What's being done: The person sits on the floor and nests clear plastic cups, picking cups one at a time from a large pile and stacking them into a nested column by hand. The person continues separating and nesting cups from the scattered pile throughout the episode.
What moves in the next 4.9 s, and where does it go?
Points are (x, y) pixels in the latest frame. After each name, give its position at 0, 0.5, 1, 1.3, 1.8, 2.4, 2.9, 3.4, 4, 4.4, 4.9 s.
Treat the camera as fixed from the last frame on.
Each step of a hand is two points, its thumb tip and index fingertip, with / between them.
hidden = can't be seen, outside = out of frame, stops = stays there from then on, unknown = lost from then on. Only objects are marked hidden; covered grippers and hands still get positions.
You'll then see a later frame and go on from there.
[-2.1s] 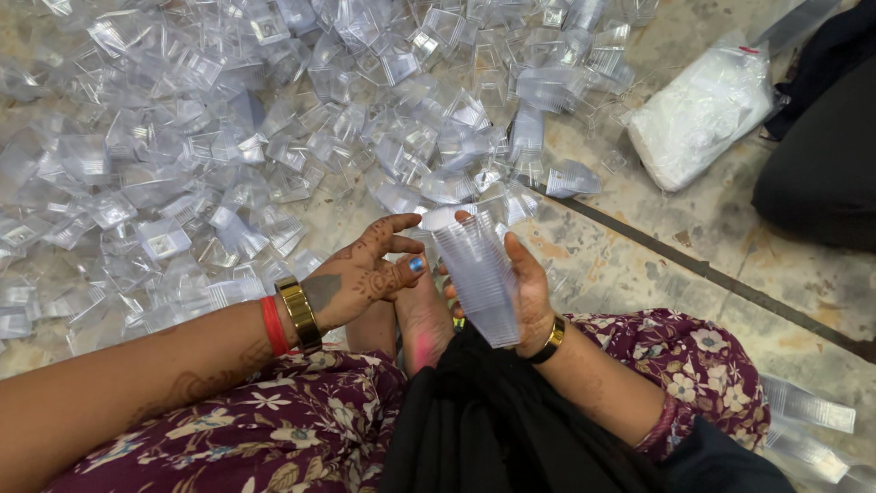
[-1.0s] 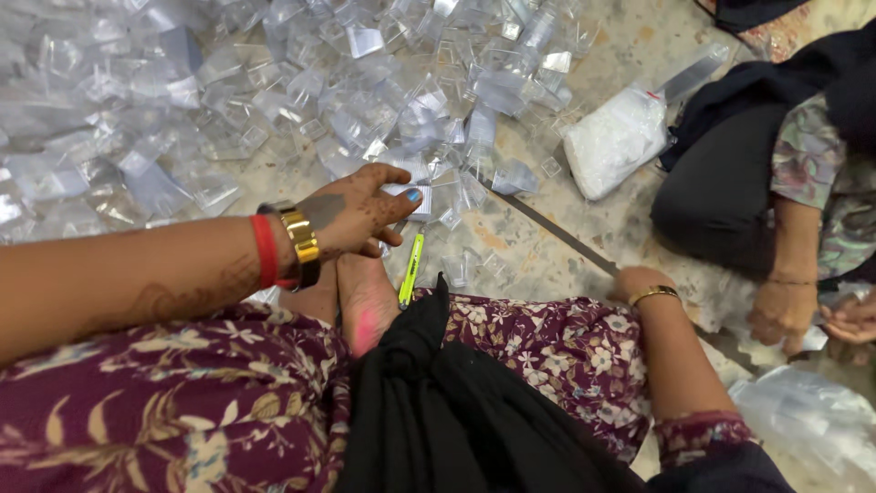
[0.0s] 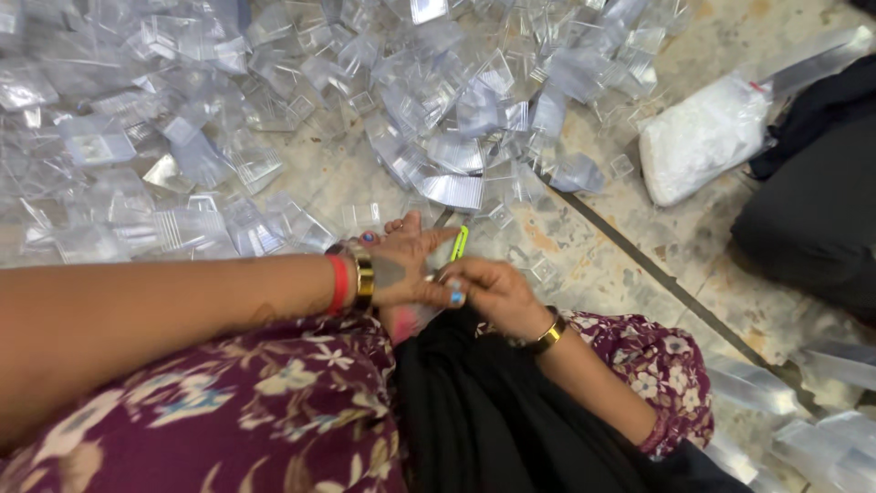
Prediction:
short stack of clear plastic cups: (512, 185) (504, 198) (463, 260) (457, 281) (460, 283) (477, 265) (475, 262) (506, 225) (484, 241) (504, 256) (526, 270)
left hand: (456, 299)/(450, 229) (407, 300)/(407, 219) (420, 291)/(424, 209) (420, 326)/(454, 232) (463, 327)/(471, 255) (476, 314)/(477, 210) (469, 297)/(458, 219) (444, 264)/(436, 249) (462, 274)/(449, 214) (472, 279)/(486, 219) (473, 268)/(487, 255)
right hand: (453, 289)/(442, 284) (519, 216)/(521, 187) (468, 266)/(462, 264) (461, 285)/(450, 264) (459, 285)/(446, 255) (476, 288)/(467, 230) (482, 280)/(481, 226) (508, 243)/(506, 225) (488, 269)/(493, 258) (506, 284)/(506, 237) (548, 297)/(534, 234)

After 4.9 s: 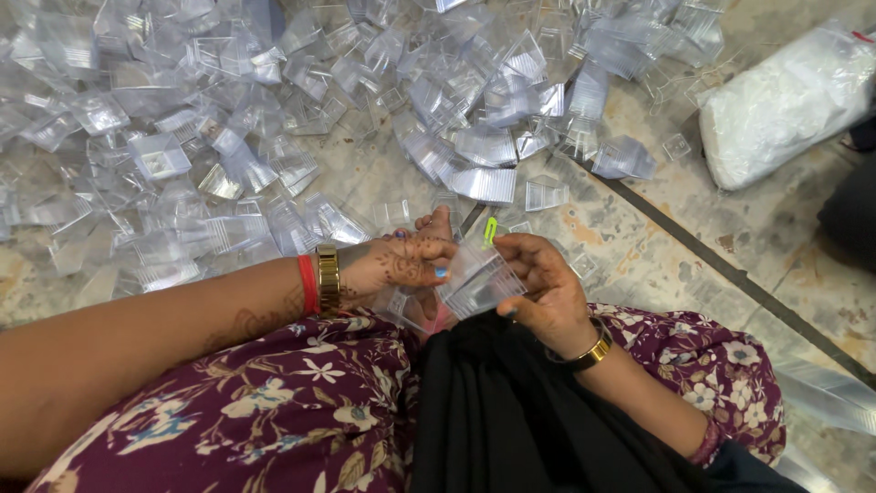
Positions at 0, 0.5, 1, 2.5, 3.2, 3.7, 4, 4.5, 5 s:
neon green utility knife: (489, 238) (489, 238) (489, 238) (472, 255) (493, 236) (500, 236) (490, 254) (477, 264) (473, 272)
short stack of clear plastic cups: (478, 282) (483, 292) (476, 284) (422, 232) (450, 238) (433, 231) (445, 245) (443, 259) (440, 252)
left hand: (438, 275)/(464, 259) (443, 291)/(475, 242) (453, 296)/(480, 224) (422, 208)/(424, 197) (453, 237)/(453, 200) (447, 264)/(454, 211) (439, 280)/(448, 216) (442, 299)/(457, 226) (442, 291)/(454, 216)
right hand: (505, 310)/(502, 240) (512, 316)/(504, 246) (497, 307)/(499, 246) (458, 261)/(468, 252) (506, 226)/(492, 217) (504, 233)/(496, 231) (463, 287)/(488, 239) (453, 301)/(480, 255) (451, 285)/(480, 264)

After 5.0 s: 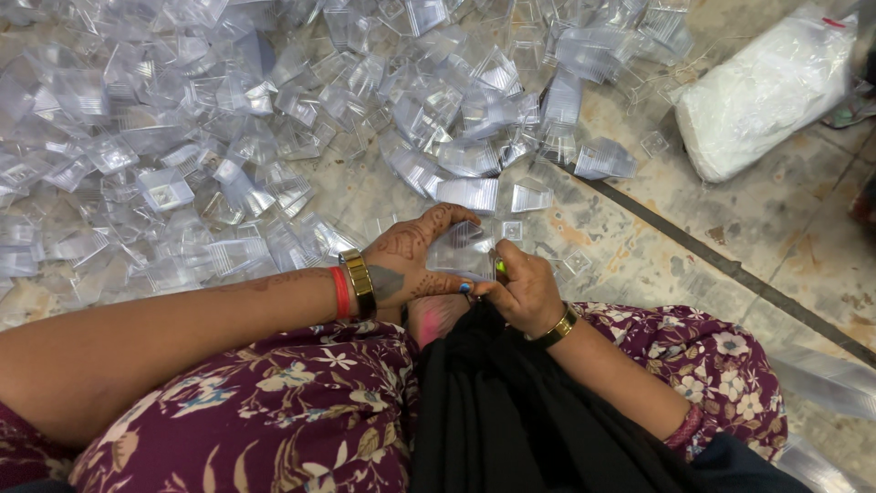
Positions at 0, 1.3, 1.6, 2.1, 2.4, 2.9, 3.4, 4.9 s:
neon green utility knife: (501, 267) (554, 201) (484, 299) (525, 258) (492, 289) (547, 245) (525, 250) (508, 285)
short stack of clear plastic cups: (461, 255) (406, 263) (414, 291) (412, 285) (423, 285) (413, 286) (423, 271) (418, 278)
left hand: (467, 293)/(472, 219) (428, 239)/(422, 237) (438, 297)/(431, 246) (431, 283)/(417, 258) (440, 302)/(441, 266) (441, 286)/(441, 252) (446, 270)/(443, 218) (436, 253)/(444, 239)
right hand: (474, 287)/(499, 265) (522, 199)/(544, 195) (458, 290)/(446, 292) (521, 261)/(527, 256) (459, 292)/(446, 286) (535, 264)/(554, 241) (499, 245)/(491, 236) (477, 283)/(465, 275)

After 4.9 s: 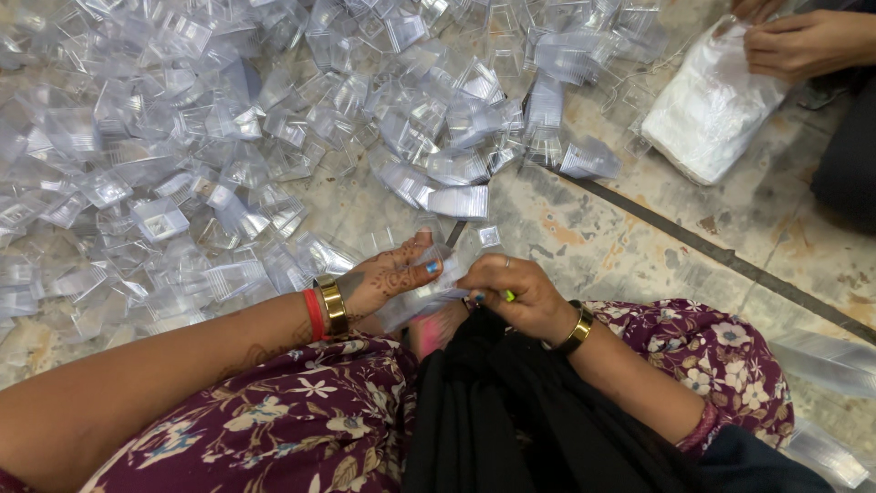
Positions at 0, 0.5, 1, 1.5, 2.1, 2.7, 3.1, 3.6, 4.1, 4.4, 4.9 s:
neon green utility knife: (508, 294) (547, 246) (536, 232) (532, 242) (528, 275) (523, 281) (517, 292) (513, 273) (537, 250) (535, 230) (551, 242)
short stack of clear plastic cups: (418, 294) (405, 290) (402, 284) (413, 286) (413, 296) (414, 303) (418, 308) (412, 313) (411, 292) (410, 283) (449, 284)
left hand: (433, 268)/(442, 253) (422, 269)/(426, 255) (418, 259)/(419, 261) (434, 270)/(426, 243) (438, 275)/(434, 256) (440, 279)/(433, 273) (423, 270)/(443, 261) (424, 288)/(445, 287) (425, 252)/(436, 254) (410, 233)/(429, 240) (442, 237)/(462, 241)
right hand: (476, 295)/(464, 288) (523, 217)/(515, 222) (522, 238)/(521, 244) (502, 247)/(495, 243) (488, 277)/(482, 278) (489, 291)/(483, 291) (506, 247)/(501, 258) (474, 279)/(474, 248) (518, 261)/(538, 236) (513, 233)/(525, 225) (524, 237)/(527, 230)

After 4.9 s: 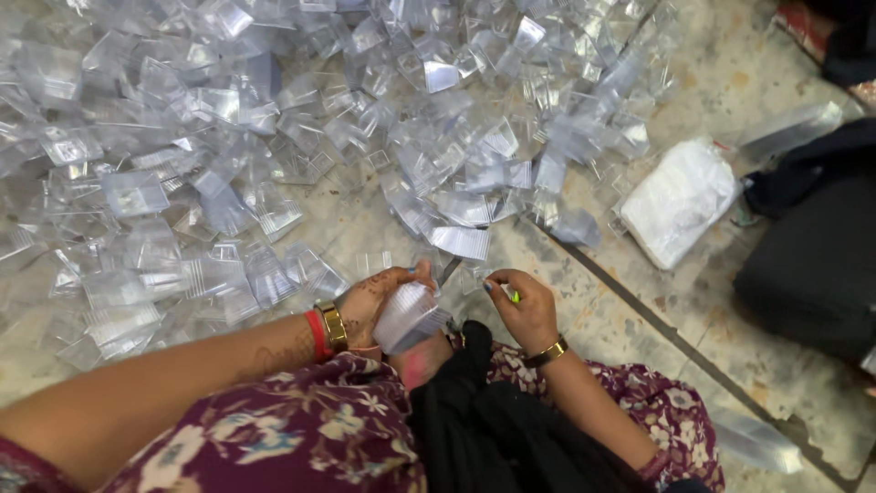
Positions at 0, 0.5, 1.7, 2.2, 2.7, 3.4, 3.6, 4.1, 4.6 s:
neon green utility knife: (512, 294) (501, 215) (551, 244) (491, 337) (533, 295) (504, 325) (526, 313) (495, 324) (490, 321)
short stack of clear plastic cups: (408, 318) (413, 342) (419, 314) (428, 337) (424, 327) (424, 325) (423, 324) (430, 300) (445, 293)
left hand: (411, 270)/(428, 277) (429, 290)/(434, 298) (430, 321)/(418, 295) (448, 353)/(456, 298) (442, 321)/(459, 287) (444, 323)/(448, 274) (441, 316)/(444, 269) (407, 269)/(408, 263) (396, 274)/(425, 233)
right hand: (488, 285)/(492, 279) (474, 213)/(481, 217) (516, 245)/(524, 233) (462, 325)/(450, 287) (509, 295)/(504, 271) (465, 336)/(457, 299) (491, 309)/(478, 276) (458, 336)/(460, 275) (470, 303)/(469, 251)

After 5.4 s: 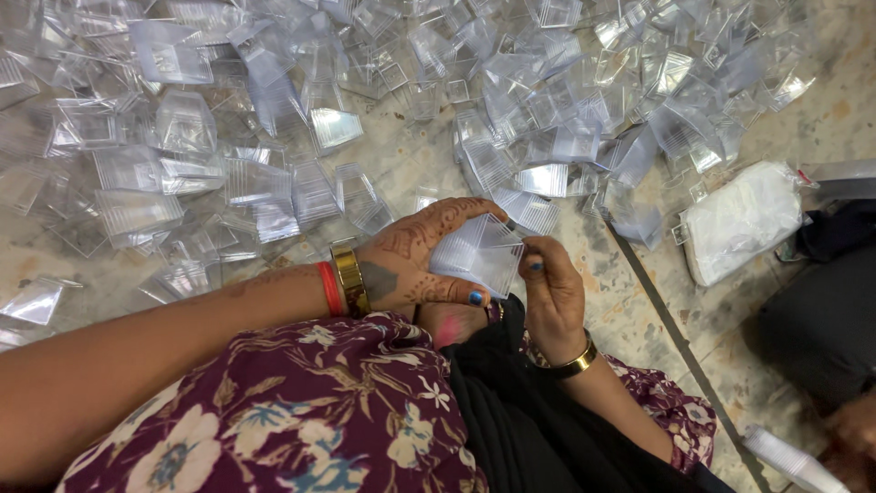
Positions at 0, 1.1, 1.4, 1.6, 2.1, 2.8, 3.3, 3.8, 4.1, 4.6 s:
neon green utility knife: hidden (506, 263) (504, 236) (534, 236) (586, 235) (575, 229) (596, 240) (511, 297) (500, 309) (559, 260)
short stack of clear plastic cups: (479, 255) (467, 257) (463, 248) (457, 238) (439, 265) (431, 271) (427, 267) (443, 309) (431, 308) (431, 298)
left hand: (481, 305)/(500, 215) (473, 302)/(486, 213) (472, 295)/(479, 207) (468, 266)/(463, 197) (441, 216)/(471, 216) (437, 230)/(460, 225) (447, 239)/(449, 214) (456, 311)/(473, 247) (459, 306)/(474, 265) (462, 272)/(474, 254)
right hand: (532, 257)/(520, 253) (471, 291)/(503, 260) (474, 282)/(491, 282) (480, 279)/(482, 294) (561, 220)/(573, 214) (550, 227)/(553, 222) (572, 230)/(573, 220) (479, 295)/(471, 290) (472, 301)/(457, 297) (540, 219)/(540, 214)

